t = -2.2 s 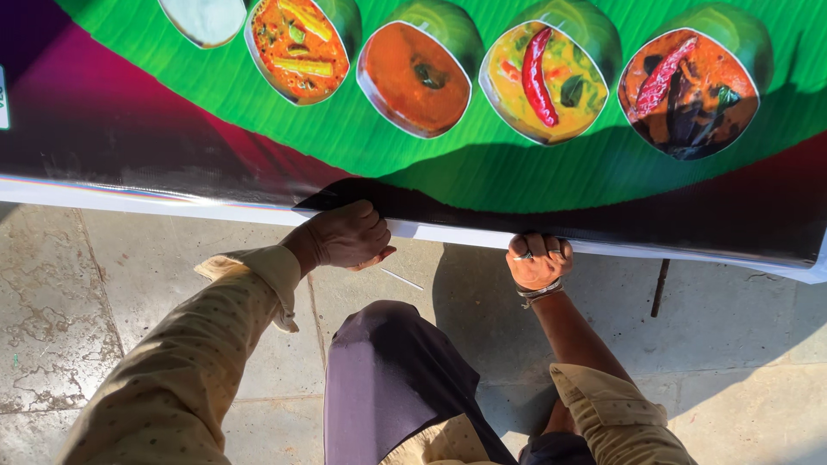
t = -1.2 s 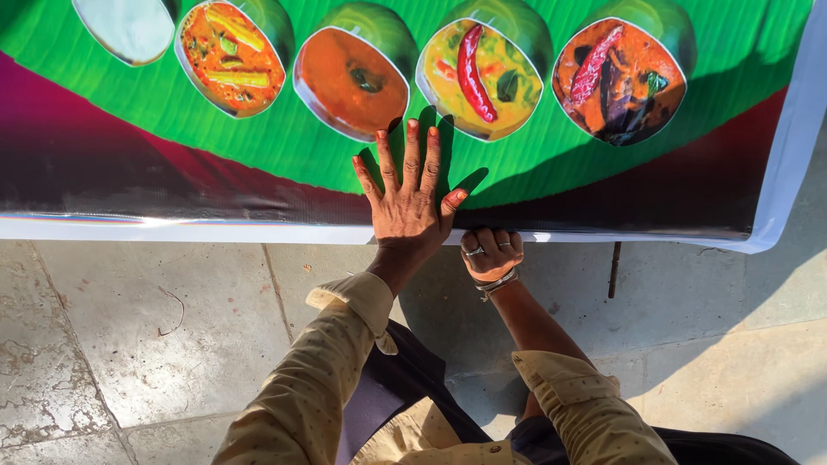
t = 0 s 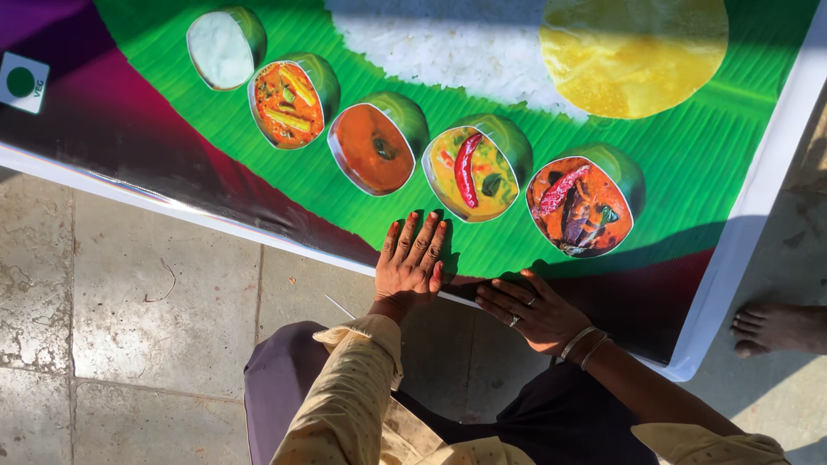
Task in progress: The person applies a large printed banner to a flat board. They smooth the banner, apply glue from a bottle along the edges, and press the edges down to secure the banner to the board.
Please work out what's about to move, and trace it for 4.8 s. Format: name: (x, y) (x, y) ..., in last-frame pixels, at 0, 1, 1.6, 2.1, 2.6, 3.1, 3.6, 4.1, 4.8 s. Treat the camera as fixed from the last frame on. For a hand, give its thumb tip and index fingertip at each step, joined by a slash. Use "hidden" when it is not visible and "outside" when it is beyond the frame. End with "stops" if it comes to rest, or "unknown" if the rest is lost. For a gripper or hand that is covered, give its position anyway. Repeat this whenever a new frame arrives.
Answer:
left hand: (438, 260)/(443, 222) (438, 260)/(443, 220) (438, 260)/(443, 222) (437, 263)/(442, 224) (434, 263)/(439, 224) (433, 261)/(437, 223) (437, 261)/(438, 223) (451, 260)/(446, 221) (291, 208)/(269, 170)
right hand: (509, 315)/(478, 296) (507, 314)/(477, 294) (499, 313)/(484, 283) (502, 313)/(501, 268) (549, 290)/(569, 252) (657, 306)/(698, 279) (642, 293)/(695, 269) (450, 243)/(484, 202) (426, 236)/(462, 192)

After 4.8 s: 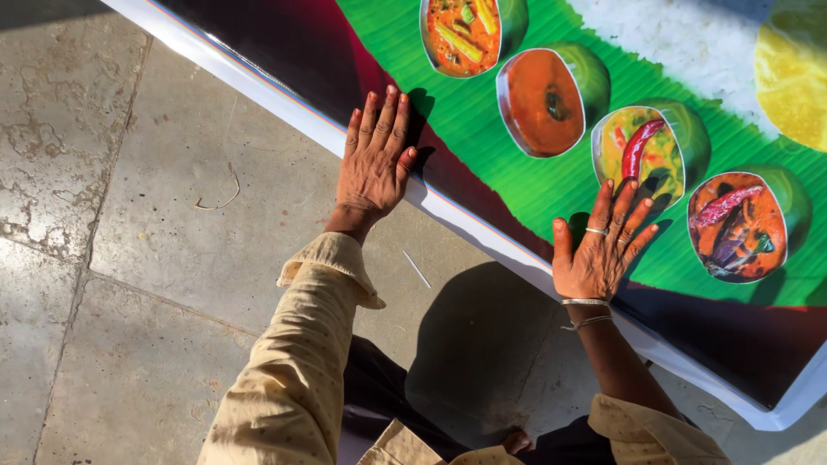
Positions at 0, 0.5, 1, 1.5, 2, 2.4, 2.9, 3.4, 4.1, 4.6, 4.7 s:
large colourful printed banner: (569, 136) (569, 136) (569, 136) (569, 136) (569, 136) (569, 136) outside outside outside outside outside
left hand: (417, 145)/(406, 95) (426, 170)/(418, 117) (182, 57)/outside (110, 57)/outside (123, 51)/outside (133, 28)/outside outside outside outside outside outside
right hand: (557, 217)/(612, 180) (428, 95)/(464, 66) (423, 124)/(457, 99) (343, 83)/(390, 68) (200, 0)/outside outside (140, 31)/outside unknown

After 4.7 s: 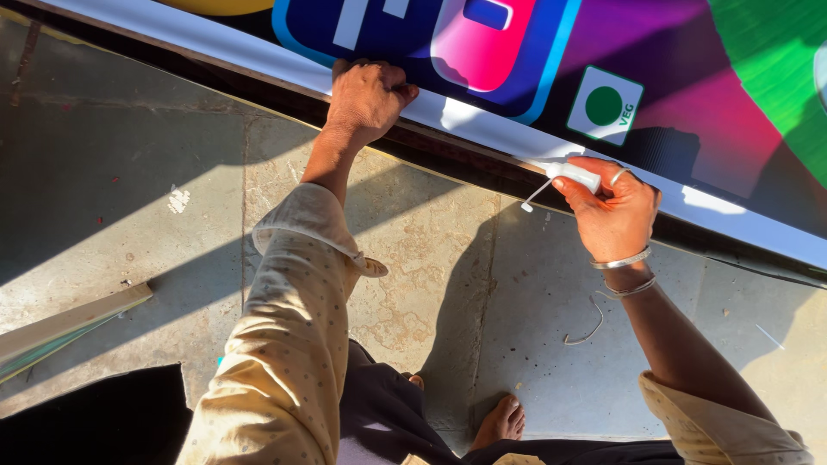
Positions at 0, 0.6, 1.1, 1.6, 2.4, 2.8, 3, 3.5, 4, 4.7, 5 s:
large colourful printed banner: (530, 71) (541, 89) (526, 65) (494, 57) (466, 58) (479, 52) (472, 62) (469, 49) outside (528, 21) (528, 21)
small white glue bottle: (575, 176) (716, 244) outside hidden hidden hidden hidden hidden hidden hidden hidden
left hand: (424, 86)/(407, 87) (414, 88)/(392, 95) (404, 176)/(383, 102) (399, 137)/(386, 109) (393, 157)/(393, 154) (391, 161)/(391, 159) (388, 160)/(390, 158) (383, 168)/(378, 170) (403, 160)/(379, 159) (445, 86)/(420, 50) (450, 108)/(434, 68)
right hand: (557, 180)/(572, 160) (702, 242)/(720, 257) outside/(659, 426) (499, 217)/(535, 162) (516, 200)/(510, 202) (505, 211)/(510, 206) (494, 208)/(500, 196) (496, 185)/(455, 165) (483, 191)/(447, 166) (466, 183)/(438, 152) (454, 186)/(466, 118)

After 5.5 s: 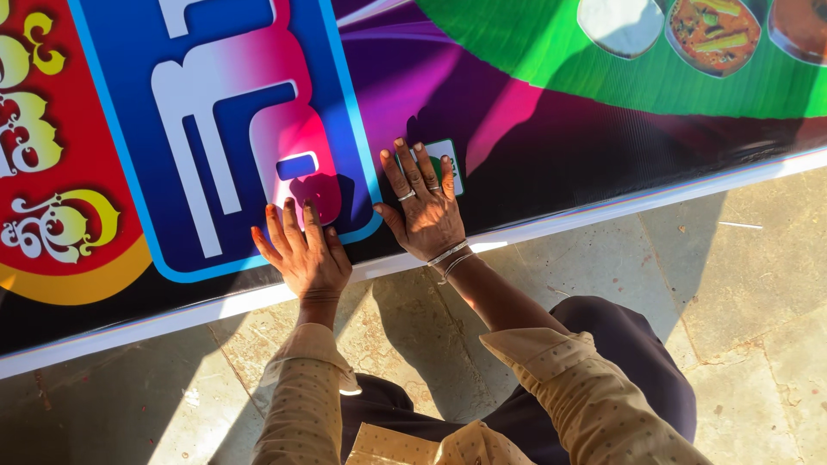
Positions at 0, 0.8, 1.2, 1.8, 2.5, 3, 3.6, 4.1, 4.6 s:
large colourful printed banner: (375, 136) (375, 136) (375, 136) (375, 136) (375, 136) (375, 136) (375, 136) (375, 136) (38, 215)
left hand: (329, 231)/(306, 203) (350, 221)/(317, 192) (426, 219)/(380, 174) (396, 215)/(380, 180) (403, 208)/(374, 177) (417, 231)/(399, 189) (184, 298)/(177, 261) (197, 286)/(193, 252) (119, 324)/(104, 301)
right hand: (375, 204)/(389, 151) (480, 170)/(510, 116) (477, 168)/(506, 115) (450, 167)/(481, 112) (378, 181)/(390, 137) (401, 167)/(418, 129) (359, 178)/(386, 131) (200, 253)/(205, 202) (193, 253)/(203, 204)

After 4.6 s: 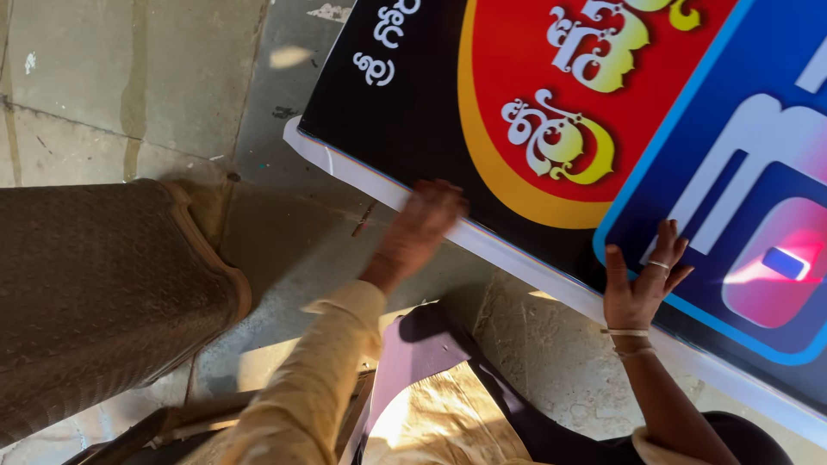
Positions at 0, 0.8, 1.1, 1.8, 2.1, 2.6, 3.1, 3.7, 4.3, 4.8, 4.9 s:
large colourful printed banner: (607, 149) (534, 135) (523, 132) (532, 143) (560, 158) (597, 178) (609, 185) (575, 170) (568, 159) (543, 143) (540, 132)
small white glue bottle: hidden (445, 233) (407, 195) (397, 179) (466, 216) (579, 285) (655, 350) hidden hidden hidden hidden
left hand: (447, 223)/(465, 203) (386, 140)/(378, 143) (390, 138)/(383, 142) (392, 134)/(388, 132) (394, 131)/(386, 128) (383, 136)/(382, 133) (375, 136)/(372, 134) (418, 215)/(406, 199) (413, 201)/(407, 211) (418, 207)/(414, 213) (419, 208)/(415, 215)
right hand: (602, 246)/(649, 218) (442, 243)/(441, 216) (401, 200)/(409, 186) (392, 183)/(402, 173) (458, 218)/(469, 209) (568, 291)/(585, 282) (643, 354)/(657, 345) (537, 462)/(517, 386) (501, 262)/(498, 249) (489, 270)/(498, 258) (487, 264)/(474, 242)

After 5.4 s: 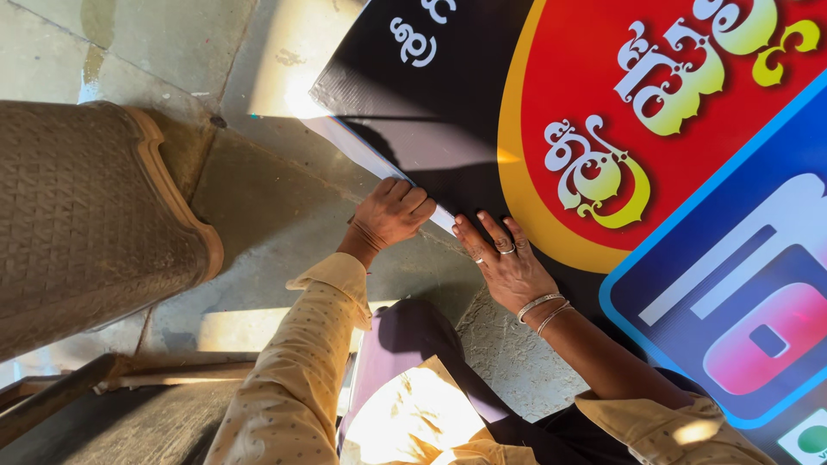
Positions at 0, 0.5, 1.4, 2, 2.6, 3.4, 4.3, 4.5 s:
left hand: (421, 205)/(416, 210) (454, 122)/(438, 97) (379, 74)/(341, 42) (394, 74)/(337, 39) (396, 78)/(346, 39) (506, 189)/(502, 128) (485, 189)/(493, 142) (484, 189)/(492, 141)
right hand: (485, 258)/(459, 227) (489, 256)/(459, 225) (463, 274)/(454, 230) (463, 279)/(454, 231) (461, 282)/(454, 231) (454, 280)/(496, 208) (552, 254)/(608, 219) (550, 271)/(603, 234)

